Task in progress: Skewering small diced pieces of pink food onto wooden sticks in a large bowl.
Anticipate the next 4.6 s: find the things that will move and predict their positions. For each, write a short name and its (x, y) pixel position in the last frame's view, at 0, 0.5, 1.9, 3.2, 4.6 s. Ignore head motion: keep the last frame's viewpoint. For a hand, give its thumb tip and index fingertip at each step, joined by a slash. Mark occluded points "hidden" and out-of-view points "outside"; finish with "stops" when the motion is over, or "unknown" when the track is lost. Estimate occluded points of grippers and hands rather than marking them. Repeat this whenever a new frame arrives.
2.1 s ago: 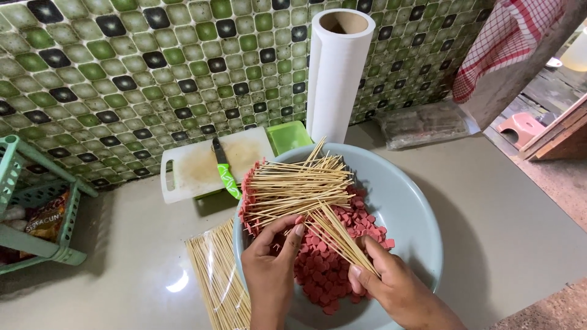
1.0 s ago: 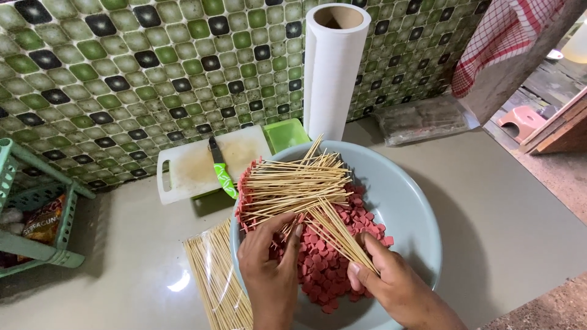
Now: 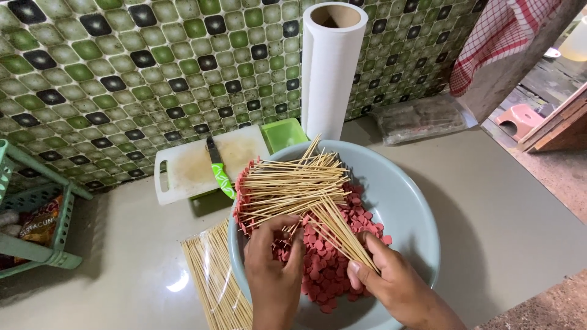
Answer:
bundle of wooden skewers: (342, 234) (340, 230) (276, 152) (306, 106) (344, 223)
left hand: (300, 233)/(297, 222) (316, 238)/(307, 236) (319, 245)/(319, 240) (318, 245)/(319, 241) (324, 295)/(336, 286)
right hand: (352, 262)/(345, 263) (350, 260)/(340, 253) (311, 160)/(299, 160) (307, 131)/(306, 139) (352, 255)/(341, 255)

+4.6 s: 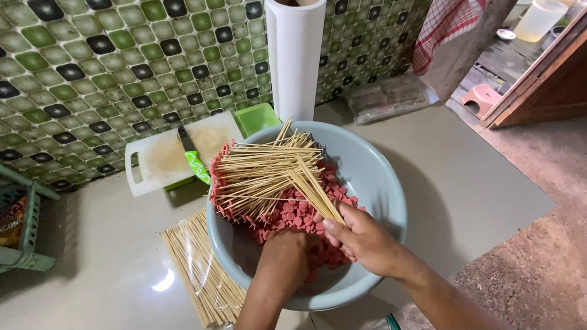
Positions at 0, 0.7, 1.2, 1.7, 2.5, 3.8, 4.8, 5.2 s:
bundle of wooden skewers: (316, 194) (317, 198) (320, 197) (319, 195) (317, 204) stops
left hand: (304, 266)/(315, 257) (307, 263)/(309, 265) (312, 267)/(309, 263) (303, 254)/(301, 239) (270, 202)/(270, 193) (273, 204)/(272, 193) (275, 207)/(271, 196) (275, 209)/(273, 198)
right hand: (325, 223)/(316, 225) (327, 227)/(317, 229) (327, 225)/(318, 228) (329, 224)/(318, 225) (324, 230)/(310, 211) (323, 230)/(317, 231) (323, 230)/(321, 234) (323, 230)/(320, 235)

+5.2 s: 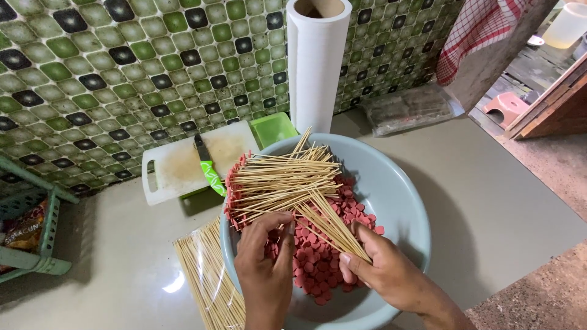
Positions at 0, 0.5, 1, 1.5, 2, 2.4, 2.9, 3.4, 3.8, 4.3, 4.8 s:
bundle of wooden skewers: (333, 227) (334, 226) (339, 216) (303, 152) (257, 142) (255, 145) (259, 132) (301, 146) (312, 161) (313, 172) (316, 173)
left hand: (292, 230)/(291, 218) (298, 231)/(298, 222) (292, 231)/(292, 221) (299, 240)/(307, 227) (297, 238)/(303, 219) (299, 233)/(304, 221) (301, 234)/(305, 221) (348, 260)/(312, 239) (346, 253)/(304, 241) (330, 247)/(304, 231) (342, 251)/(307, 240)
right hand: (342, 253)/(338, 258) (343, 252)/(329, 242) (344, 246)/(338, 245) (312, 170)/(319, 181) (289, 152)/(286, 149) (294, 154)/(286, 151) (290, 147)/(290, 143) (292, 139)/(286, 146) (302, 157)/(295, 163) (303, 183)/(298, 188) (309, 186)/(304, 191)

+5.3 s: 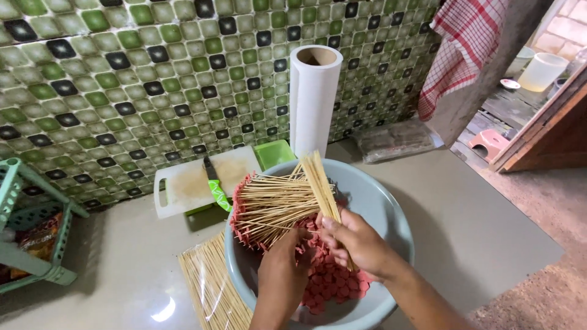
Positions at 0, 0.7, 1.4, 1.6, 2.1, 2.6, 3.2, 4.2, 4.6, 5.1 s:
bundle of wooden skewers: (322, 194) (318, 233) (320, 232) (320, 231) (319, 235) (315, 239) (316, 244) stops
left hand: (310, 249)/(309, 238) (298, 284)/(303, 285) (306, 297)/(301, 295) (305, 293)/(307, 288) (298, 242)/(299, 242) (280, 236)/(281, 231) (272, 236)/(270, 230) (270, 235)/(269, 225) (272, 234)/(270, 226) (275, 237)/(273, 229)
right hand: (324, 222)/(318, 228) (330, 261)/(323, 269) (333, 259)/(337, 274) (333, 260)/(324, 264) (333, 262)/(319, 264) (332, 269)/(327, 244) (329, 272)/(322, 258) (331, 271)/(327, 266) (330, 271)/(320, 259) (331, 270)/(330, 267)

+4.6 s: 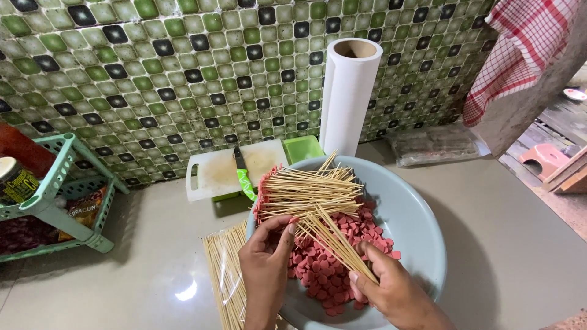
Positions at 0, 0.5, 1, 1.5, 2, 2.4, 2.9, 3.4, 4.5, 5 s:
bundle of wooden skewers: (338, 243) (339, 243) (339, 243) (339, 244) (339, 244) (340, 244) (339, 232) (313, 156) (306, 153) (308, 150)
left hand: (293, 226)/(292, 218) (296, 230)/(295, 221) (295, 232)/(293, 224) (294, 233)/(294, 226) (294, 237)/(297, 228) (300, 238)/(300, 230) (296, 234)/(293, 232) (296, 234)/(300, 230) stops
right hand: (350, 272)/(341, 258) (351, 272)/(350, 268) (350, 272)/(347, 267) (351, 272)/(347, 269) (350, 273)/(349, 273) (351, 272)/(345, 265) (349, 257)/(352, 268) (328, 174)/(337, 181) (332, 172)/(328, 167) (334, 172)/(333, 167)

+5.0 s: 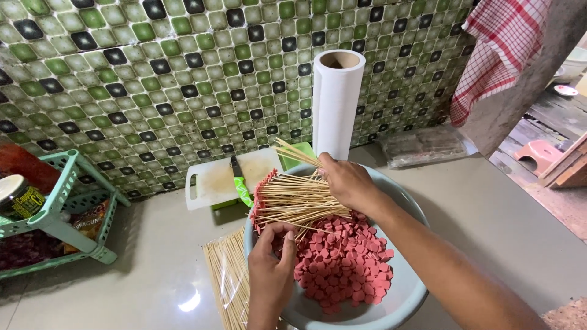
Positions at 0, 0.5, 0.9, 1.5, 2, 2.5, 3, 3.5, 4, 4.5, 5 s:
bundle of wooden skewers: (300, 156) (318, 183) (326, 218) (335, 238) (339, 238) (338, 239) stops
left hand: (291, 235)/(296, 232) (312, 248)/(315, 239) (325, 274)/(325, 273) (309, 284)/(317, 292) (315, 291)/(323, 293) (308, 284)/(321, 266) (309, 237)/(310, 240) (299, 233)/(301, 230) stops
right hand: (325, 176)/(324, 171) (332, 202)/(336, 210) (341, 242)/(348, 255) (353, 265)/(360, 280) (353, 264)/(360, 281) (354, 264)/(368, 277) (357, 269)/(353, 261) (356, 268)/(354, 242) (356, 269)/(351, 266) (357, 270)/(359, 269) (357, 270)/(359, 271)

